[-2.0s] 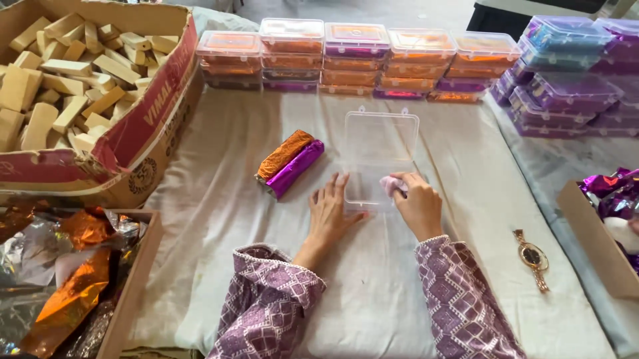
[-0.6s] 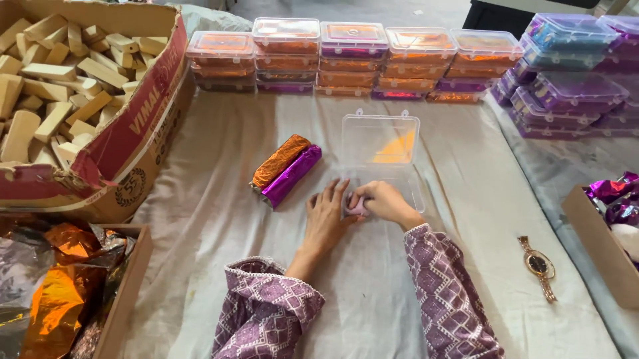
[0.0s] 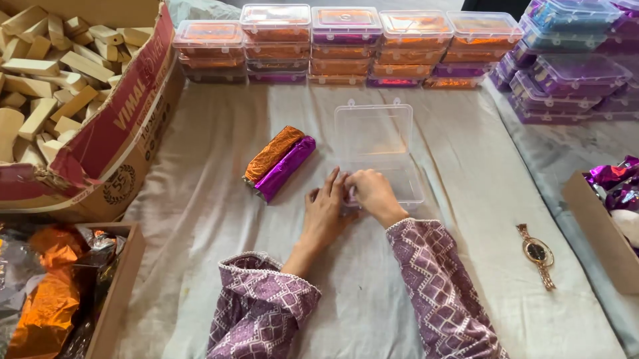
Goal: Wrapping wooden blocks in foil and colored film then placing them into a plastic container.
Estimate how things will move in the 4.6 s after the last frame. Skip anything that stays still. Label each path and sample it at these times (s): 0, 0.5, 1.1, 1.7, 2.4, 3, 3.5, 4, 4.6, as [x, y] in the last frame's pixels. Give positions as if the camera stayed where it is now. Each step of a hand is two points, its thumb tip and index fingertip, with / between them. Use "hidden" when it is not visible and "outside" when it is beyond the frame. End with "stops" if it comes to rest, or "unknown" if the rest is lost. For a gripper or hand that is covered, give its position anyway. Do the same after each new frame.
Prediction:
pale pink cloth: [351, 193] [352, 186] [351, 179] [355, 188] [358, 185] [357, 185] [356, 187] stops
left hand: [359, 215]/[343, 173] [359, 212]/[341, 172] [360, 212]/[340, 172] [361, 212]/[341, 173] [345, 188]/[333, 138] [369, 211]/[343, 170] [364, 213]/[342, 174] [363, 207]/[341, 170] [359, 215]/[341, 175]
right hand: [361, 190]/[351, 189] [352, 191]/[347, 178] [352, 180]/[347, 171] [356, 194]/[349, 187] [354, 194]/[347, 185] [361, 192]/[353, 184] stops

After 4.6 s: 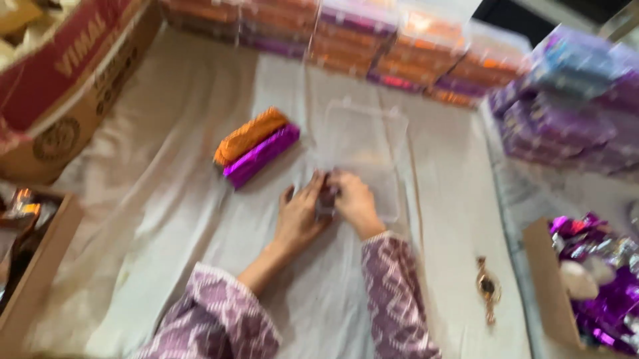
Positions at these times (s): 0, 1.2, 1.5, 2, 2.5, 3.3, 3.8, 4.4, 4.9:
pale pink cloth: [330, 189] [344, 182] [329, 190] [337, 194] [336, 185] [340, 189] [331, 193] [327, 199] [329, 184]
right hand: [337, 192]/[328, 182] [349, 181]/[348, 177] [331, 192]/[327, 184] [338, 194]/[338, 184] [339, 188]/[336, 175] [350, 190]/[346, 179] [340, 194]/[329, 186] [339, 199]/[329, 186] [338, 186]/[338, 180]

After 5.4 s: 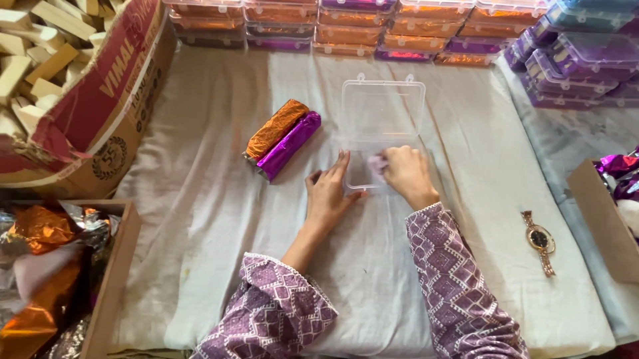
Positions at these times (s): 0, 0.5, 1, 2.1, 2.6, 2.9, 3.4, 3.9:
pale pink cloth: [377, 164] [385, 159] [361, 177] [384, 157] [371, 162] [393, 168] [361, 173] [362, 164]
right hand: [387, 163]/[386, 158] [385, 159]/[389, 158] [368, 185]/[362, 181] [386, 158]/[390, 153] [373, 165]/[370, 156] [395, 162]/[402, 163] [360, 178]/[358, 166] [364, 166]/[360, 154]

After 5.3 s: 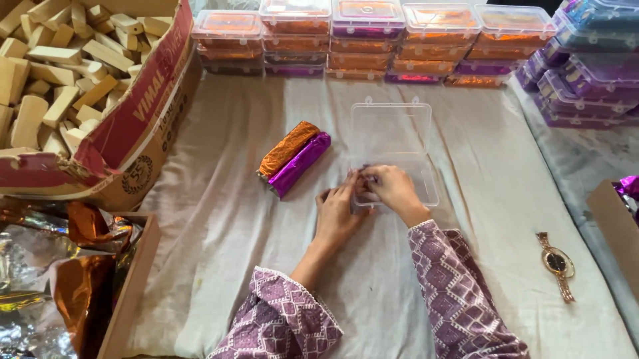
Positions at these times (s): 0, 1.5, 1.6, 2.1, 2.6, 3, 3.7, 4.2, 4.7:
pale pink cloth: [367, 182] [381, 179] [368, 178] [381, 190] [371, 186] [369, 168] [304, 153] [226, 173] [239, 167]
left hand: [372, 212]/[353, 168] [373, 211]/[354, 167] [372, 211]/[354, 168] [372, 211]/[353, 167] [374, 212]/[356, 170] [383, 210]/[347, 161] [319, 162]/[298, 142] [257, 168]/[215, 165] [308, 175]/[290, 155]
right hand: [368, 182]/[363, 172] [382, 174]/[383, 169] [371, 178]/[371, 172] [391, 198]/[384, 194] [376, 189]/[369, 180] [391, 162]/[386, 153] [398, 197]/[401, 182] [392, 209]/[393, 187] [396, 213]/[393, 195]

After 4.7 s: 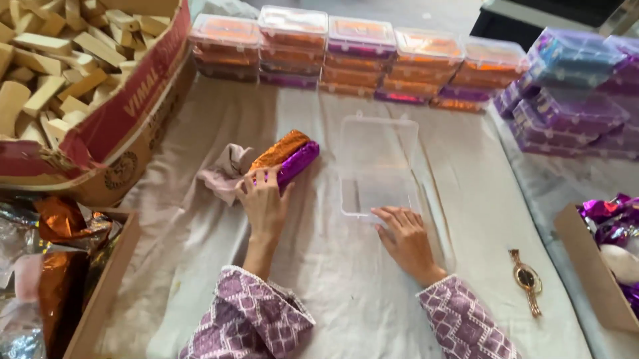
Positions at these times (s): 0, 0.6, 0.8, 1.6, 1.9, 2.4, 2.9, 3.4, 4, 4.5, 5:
purple foil-wrapped block: [298, 163] [315, 169] [325, 172] [340, 190] [348, 202] [357, 210] [368, 199] [383, 192] [377, 202] [375, 209] [368, 208]
left hand: [293, 186]/[276, 165] [296, 191]/[286, 175] [305, 194]/[295, 179] [328, 197]/[323, 193] [336, 204]/[331, 202] [338, 204]/[338, 207] [336, 194]/[329, 179] [354, 208]/[353, 183] [355, 204]/[358, 187] [354, 206]/[355, 196] [348, 202]/[346, 192]
right hand: [377, 228]/[375, 210] [377, 227]/[374, 209] [376, 226]/[375, 207] [361, 217]/[368, 188] [362, 206]/[359, 191] [374, 210]/[368, 196] [380, 202]/[377, 192] [394, 197]/[393, 187] [388, 202]/[386, 191] [388, 206]/[385, 195] [385, 205]/[384, 199]

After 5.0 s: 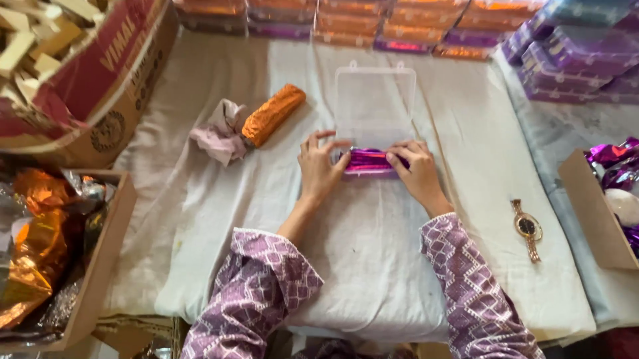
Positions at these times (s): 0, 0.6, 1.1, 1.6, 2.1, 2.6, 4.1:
left hand: [350, 157]/[347, 147] [354, 161]/[344, 160] [340, 161]/[325, 141] [342, 169]/[331, 127] [341, 157]/[319, 128] [369, 186]/[359, 140] [285, 122]/[265, 98]
right hand: [388, 158]/[387, 153] [387, 157]/[384, 153] [384, 157]/[382, 154] [381, 162]/[378, 157] [384, 163]/[380, 157] [406, 148]/[400, 138] [412, 145]/[411, 132]

